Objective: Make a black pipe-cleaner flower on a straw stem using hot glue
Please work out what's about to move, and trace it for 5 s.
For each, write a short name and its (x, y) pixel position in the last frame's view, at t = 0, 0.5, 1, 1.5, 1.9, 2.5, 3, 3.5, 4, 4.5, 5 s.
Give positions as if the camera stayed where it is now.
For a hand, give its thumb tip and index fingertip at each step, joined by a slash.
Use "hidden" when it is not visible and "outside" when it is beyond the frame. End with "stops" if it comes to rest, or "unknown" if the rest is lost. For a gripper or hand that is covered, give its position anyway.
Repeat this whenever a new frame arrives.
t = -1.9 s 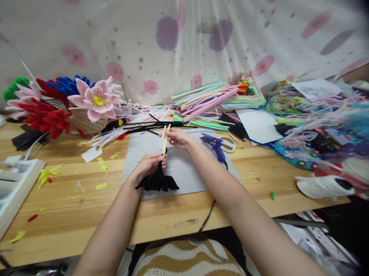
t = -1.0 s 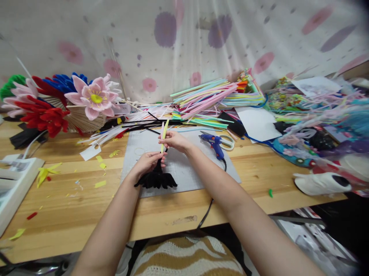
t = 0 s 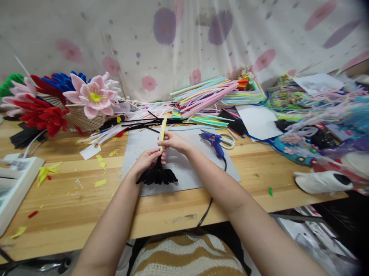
right hand: (157, 144)/(159, 140) (164, 152)/(163, 154) (157, 144)/(162, 148) (157, 142)/(161, 142) (159, 143)/(161, 142) (159, 146)/(161, 146) (164, 147)/(165, 149) (158, 146)/(159, 148) (159, 136)/(160, 128) (161, 148)/(161, 146) (158, 146)/(159, 143)

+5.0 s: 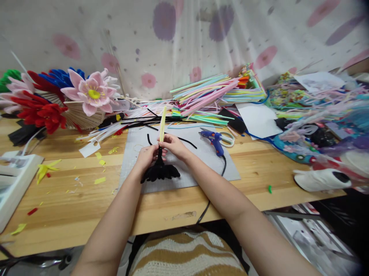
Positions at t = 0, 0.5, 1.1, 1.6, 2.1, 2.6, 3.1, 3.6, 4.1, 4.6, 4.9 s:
black pipe-cleaner flower on straw stem: (160, 159) (160, 158) (159, 158) (160, 160) (161, 158) (160, 158) (164, 158) (163, 157) (164, 159) (166, 159) (168, 160)
left hand: (160, 147)/(163, 149) (163, 145)/(162, 151) (160, 149)/(163, 149) (161, 150)/(164, 149) (163, 147)/(163, 145) (162, 145)/(164, 144) (166, 147)/(166, 147) (167, 144)/(166, 145) (168, 146)/(167, 147) (174, 148)/(171, 150) (171, 146)/(169, 148)
right hand: (158, 144)/(158, 141) (159, 142)/(160, 139) (160, 143)/(160, 139) (161, 144)/(162, 140) (162, 142)/(163, 138) (161, 140)/(160, 139) (173, 143)/(172, 144) (172, 143)/(172, 145) (172, 144)/(171, 146) (164, 141)/(164, 143) (161, 136)/(160, 133)

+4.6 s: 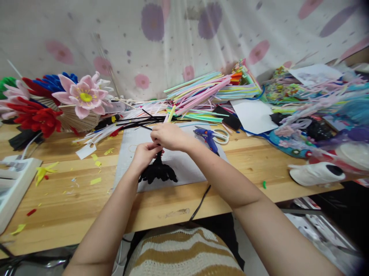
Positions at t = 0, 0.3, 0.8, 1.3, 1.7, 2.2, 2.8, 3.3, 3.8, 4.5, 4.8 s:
left hand: (165, 147)/(163, 149) (163, 146)/(162, 148) (162, 146)/(162, 146) (159, 144)/(162, 145) (157, 145)/(159, 151) (161, 148)/(162, 148) (165, 145)/(163, 146) (162, 145)/(160, 146) (165, 145)/(164, 147) (165, 144)/(162, 147) (162, 142)/(161, 145)
right hand: (156, 141)/(156, 142) (152, 136)/(151, 133) (159, 142)/(162, 143) (159, 141)/(163, 141) (157, 141)/(163, 142) (159, 141)/(163, 142) (159, 141)/(166, 142) (164, 145)/(165, 147) (165, 141)/(164, 143) (161, 140)/(164, 142) (161, 139)/(166, 141)

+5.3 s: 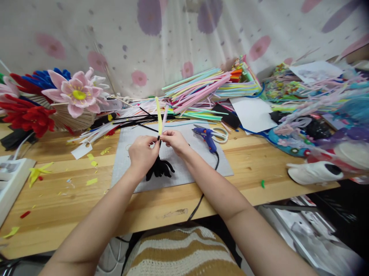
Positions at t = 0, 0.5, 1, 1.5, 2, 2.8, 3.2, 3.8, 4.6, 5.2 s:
left hand: (159, 141)/(159, 142) (159, 140)/(154, 142) (165, 142)/(162, 143) (165, 141)/(164, 142) (166, 141)/(162, 140) (167, 144)/(166, 146) (172, 144)/(165, 144) (162, 140)/(164, 144) (164, 141)/(161, 141) (165, 144)/(167, 144)

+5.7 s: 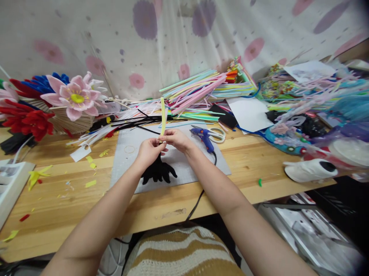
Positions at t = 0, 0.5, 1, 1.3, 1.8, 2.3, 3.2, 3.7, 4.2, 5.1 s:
black pipe-cleaner flower on straw stem: (159, 157) (159, 157) (160, 160) (158, 158) (157, 153) (156, 153) (161, 153) (157, 148) stops
left hand: (168, 143)/(165, 145) (165, 142)/(164, 146) (162, 148)/(166, 150) (163, 147)/(163, 147) (159, 145)/(155, 143) (160, 141)/(155, 143) (162, 138)/(164, 139) (157, 134)/(159, 135) (159, 130)/(157, 133) (158, 129)/(155, 135)
right hand: (160, 139)/(162, 140) (160, 139)/(162, 139) (161, 141)/(161, 141) (160, 139)/(158, 138) (156, 143)/(158, 146) (157, 142)/(158, 144) (159, 134)/(164, 136) (158, 132)/(162, 134) (156, 134)/(159, 136) (155, 134)/(157, 138)

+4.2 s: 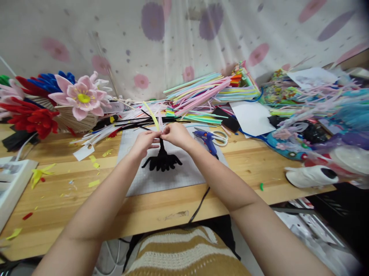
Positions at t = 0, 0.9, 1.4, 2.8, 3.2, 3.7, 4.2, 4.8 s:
black pipe-cleaner flower on straw stem: (162, 149) (163, 148) (161, 150) (173, 150) (177, 150) stops
blue hot glue gun: (206, 137) (206, 137) (206, 137) (207, 137) (208, 136) (201, 137) (199, 136) (202, 134)
left hand: (163, 132)/(161, 134) (162, 131)/(160, 137) (160, 134)/(159, 138) (171, 138)/(171, 140) (174, 138)/(175, 141) (174, 137)/(177, 141) (173, 137)/(175, 140) (172, 137)/(174, 140)
right hand: (161, 136)/(163, 138) (160, 135)/(161, 139) (162, 137)/(161, 140) (204, 145)/(209, 142) (205, 142)/(203, 145) (196, 144)/(200, 148) (194, 143)/(198, 147) (197, 141)/(199, 144)

